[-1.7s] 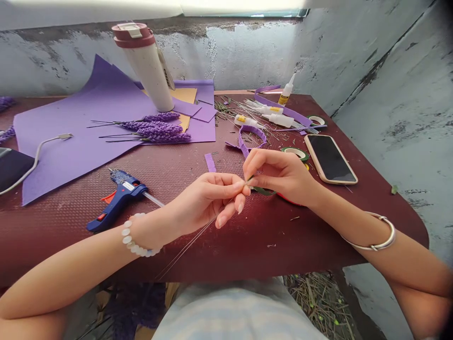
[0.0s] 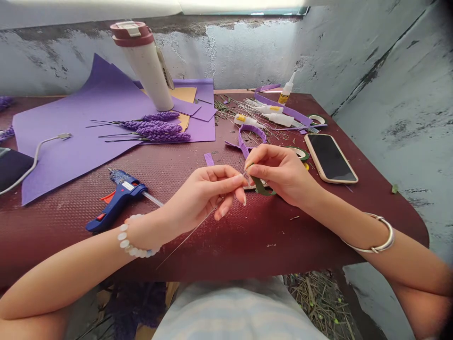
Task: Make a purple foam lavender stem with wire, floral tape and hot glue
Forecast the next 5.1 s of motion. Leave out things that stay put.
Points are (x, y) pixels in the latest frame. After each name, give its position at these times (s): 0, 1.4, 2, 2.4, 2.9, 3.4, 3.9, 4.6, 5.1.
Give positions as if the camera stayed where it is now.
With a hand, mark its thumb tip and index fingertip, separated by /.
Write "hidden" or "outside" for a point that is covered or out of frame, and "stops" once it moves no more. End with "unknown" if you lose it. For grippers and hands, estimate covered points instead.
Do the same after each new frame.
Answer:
bunch of thin silver wires: (200, 224) (224, 225) (293, 207) (278, 217) (280, 222) (301, 228) (315, 231) (320, 205) (321, 220)
strip of green floral tape: (260, 187) (262, 185) (283, 165) (267, 183) (270, 186) (272, 190) (270, 198) (273, 203) (239, 179)
left hand: (246, 177)/(248, 188) (246, 179)/(251, 186) (231, 159)/(229, 176) (235, 170)/(222, 184) (235, 175)/(229, 186) (240, 179)/(233, 189) (242, 177)/(236, 187) (241, 172)/(234, 181) (242, 173)/(234, 187)
right hand: (247, 173)/(252, 170) (246, 156)/(254, 161) (243, 159)/(258, 158) (237, 179)/(248, 178) (234, 187)/(246, 186) (239, 185)/(254, 189) (241, 183)/(246, 190) (241, 174)/(250, 183) (238, 179)/(248, 182)

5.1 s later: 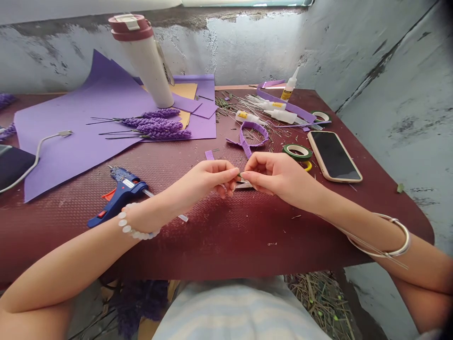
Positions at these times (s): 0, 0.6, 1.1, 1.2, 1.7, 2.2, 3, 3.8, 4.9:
bunch of thin silver wires: (326, 220) (325, 203) (328, 207) (329, 211) (326, 229) (329, 227) (326, 227) (264, 184) (316, 224)
strip of green floral tape: (241, 177) (272, 194) (267, 187) (268, 186) (276, 199) (276, 197) (276, 196) (257, 180) hidden
right hand: (240, 177)/(249, 180) (245, 174)/(256, 184) (243, 169)/(248, 180) (244, 169)/(251, 182) (243, 177)/(267, 181) (244, 176)/(267, 182) (244, 176)/(250, 186) (245, 178)/(252, 188) (242, 176)/(246, 184)

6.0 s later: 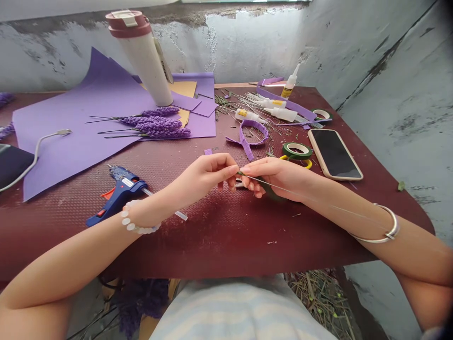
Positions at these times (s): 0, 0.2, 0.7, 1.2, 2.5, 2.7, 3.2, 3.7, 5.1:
bunch of thin silver wires: (322, 203) (322, 204) (335, 236) (321, 199) (324, 215) (322, 200) (329, 200) (326, 207) (323, 208)
strip of green floral tape: (268, 189) (269, 187) (271, 188) (272, 188) (246, 181) (271, 188) (272, 190) (274, 193) (266, 186)
left hand: (243, 168)/(237, 180) (242, 166)/(239, 180) (246, 173)/(235, 189) (244, 171)/(236, 186) (242, 174)/(236, 186) (243, 173)/(238, 184) (243, 179)/(238, 187) (244, 183)/(240, 185) (242, 178)/(238, 186)

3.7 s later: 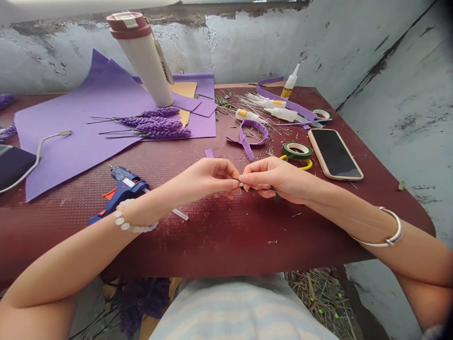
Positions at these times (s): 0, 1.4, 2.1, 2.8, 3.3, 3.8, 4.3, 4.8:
bunch of thin silver wires: (326, 206) (323, 207) (321, 222) (320, 210) (319, 211) (318, 220) (309, 199) (323, 192)
strip of green floral tape: (274, 193) (266, 186) (266, 185) (265, 185) (272, 186) (267, 186) (262, 186) (269, 186)
left hand: (244, 182)/(241, 185) (242, 177)/(239, 186) (245, 167)/(237, 193) (244, 176)/(239, 187) (244, 179)/(241, 183) (245, 171)/(241, 192) (246, 179)/(241, 192) (246, 184)/(238, 186)

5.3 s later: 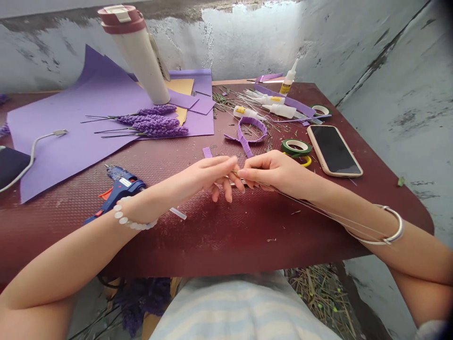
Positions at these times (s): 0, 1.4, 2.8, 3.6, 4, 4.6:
bunch of thin silver wires: (315, 208) (318, 202) (326, 198) (311, 216) (322, 201) (319, 183)
strip of green floral tape: (262, 184) (244, 185) (271, 184) (254, 186) (247, 187) (269, 183)
left hand: (243, 165)/(243, 181) (244, 168)/(246, 185) (244, 184)/(240, 183) (246, 177)/(234, 202) (245, 177)/(235, 196) (243, 179)/(236, 186)
right hand: (238, 176)/(250, 189) (240, 180)/(258, 192) (241, 178)/(255, 195) (236, 194)/(242, 198) (238, 183)/(251, 197) (241, 175)/(252, 196)

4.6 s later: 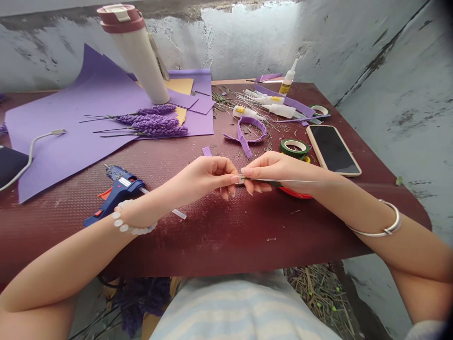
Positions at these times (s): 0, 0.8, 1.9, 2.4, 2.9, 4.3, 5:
bunch of thin silver wires: (319, 182) (322, 194) (325, 193) (325, 193) (319, 204) (319, 200) (327, 195)
strip of green floral tape: (269, 182) (268, 181) (268, 184) (269, 185) (259, 191) hidden (246, 189)
left hand: (243, 179)/(236, 185) (241, 179)/(238, 178) (245, 184)/(243, 189) (245, 189)/(240, 189) (245, 184)/(242, 197) (243, 190)/(241, 202) (239, 193)/(234, 192)
right hand: (241, 175)/(252, 195) (241, 175)/(257, 188) (244, 180)/(256, 195) (244, 183)/(261, 193) (242, 188)/(258, 194) (244, 195)/(256, 201) (244, 189)/(261, 197)

